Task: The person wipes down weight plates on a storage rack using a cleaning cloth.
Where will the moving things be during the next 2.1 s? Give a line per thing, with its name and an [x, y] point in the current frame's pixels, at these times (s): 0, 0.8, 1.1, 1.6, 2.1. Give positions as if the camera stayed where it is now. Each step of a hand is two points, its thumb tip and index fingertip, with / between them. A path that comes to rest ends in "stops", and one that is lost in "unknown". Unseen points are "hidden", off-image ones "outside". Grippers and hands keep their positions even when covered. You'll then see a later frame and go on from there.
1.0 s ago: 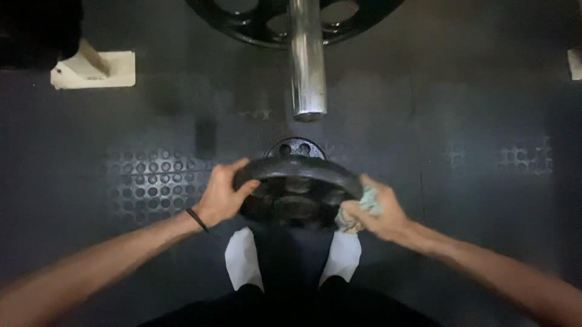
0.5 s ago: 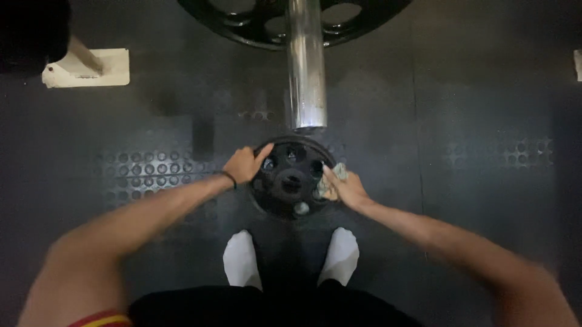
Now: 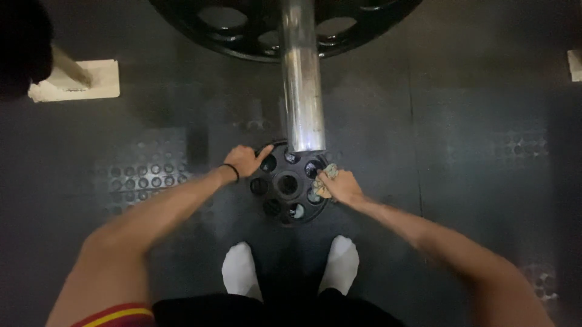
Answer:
light green cleaning cloth: [325, 181] [395, 66] [306, 26] [305, 36] [346, 140]
left hand: [270, 145]/[251, 157] [237, 78]/[233, 78] [189, 0]/outside outside outside
right hand: [319, 172]/[328, 187] [393, 58]/[385, 64] [291, 17]/[292, 16] [296, 20]/[299, 31] [337, 108]/[358, 104]

